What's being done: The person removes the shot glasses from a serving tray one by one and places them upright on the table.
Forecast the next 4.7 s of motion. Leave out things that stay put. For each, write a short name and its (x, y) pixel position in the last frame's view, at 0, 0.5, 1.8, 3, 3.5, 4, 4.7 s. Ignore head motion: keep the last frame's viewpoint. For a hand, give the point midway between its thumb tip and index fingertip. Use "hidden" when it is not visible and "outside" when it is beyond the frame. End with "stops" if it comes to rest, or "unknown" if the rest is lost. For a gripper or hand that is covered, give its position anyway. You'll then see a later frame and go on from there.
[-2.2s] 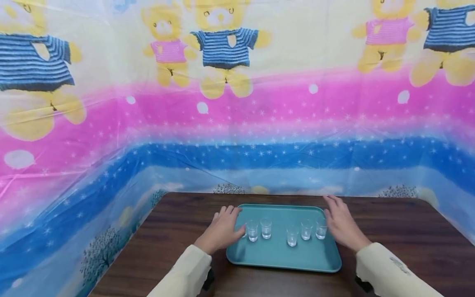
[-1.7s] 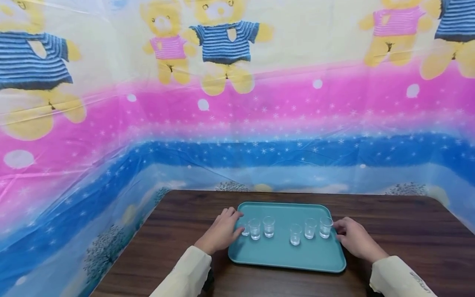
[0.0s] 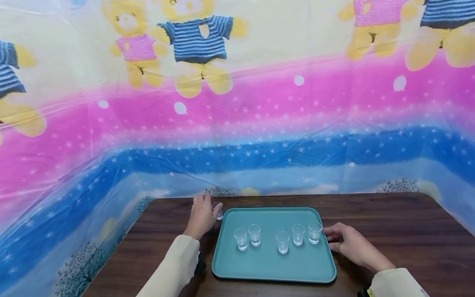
clear shot glass: (241, 239) (241, 239) (217, 220) stops
left hand: (216, 200) (231, 220) (214, 212) (220, 208) (244, 220) (249, 226) (241, 223)

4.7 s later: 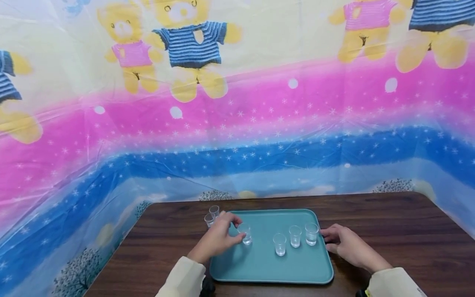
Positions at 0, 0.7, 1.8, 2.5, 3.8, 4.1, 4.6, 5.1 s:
clear shot glass: (245, 234) (204, 230) hidden (207, 230) stops
clear shot glass: (280, 244) (280, 244) (280, 244) (280, 244) (260, 237) (243, 233) (209, 236) (203, 241)
left hand: (238, 225) (199, 221) (220, 219) (262, 230) (255, 228) (238, 225) (207, 229) (199, 232)

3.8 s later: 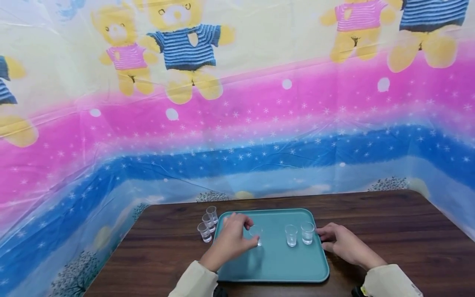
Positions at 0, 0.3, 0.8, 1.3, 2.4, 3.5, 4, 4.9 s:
clear shot glass: (256, 237) (239, 234) (206, 237) (199, 242) stops
clear shot glass: (291, 235) (291, 235) (291, 235) (291, 235) (291, 235) (291, 235) (291, 236) (240, 238)
left hand: (251, 228) (234, 225) (203, 229) (196, 233) (237, 228) (285, 225) (285, 227) (236, 229)

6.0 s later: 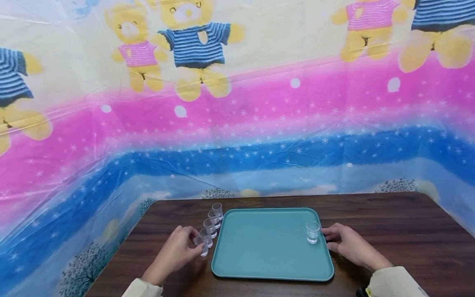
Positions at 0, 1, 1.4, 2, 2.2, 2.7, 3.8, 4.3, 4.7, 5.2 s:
clear shot glass: (312, 233) (312, 233) (312, 233) (312, 233) (312, 233) (312, 233) (310, 235) (292, 235) (273, 238) (249, 241)
left hand: (200, 237) (209, 231) (225, 229) (250, 225) (258, 223) (283, 224) (305, 225) (289, 224) (269, 228) (247, 231)

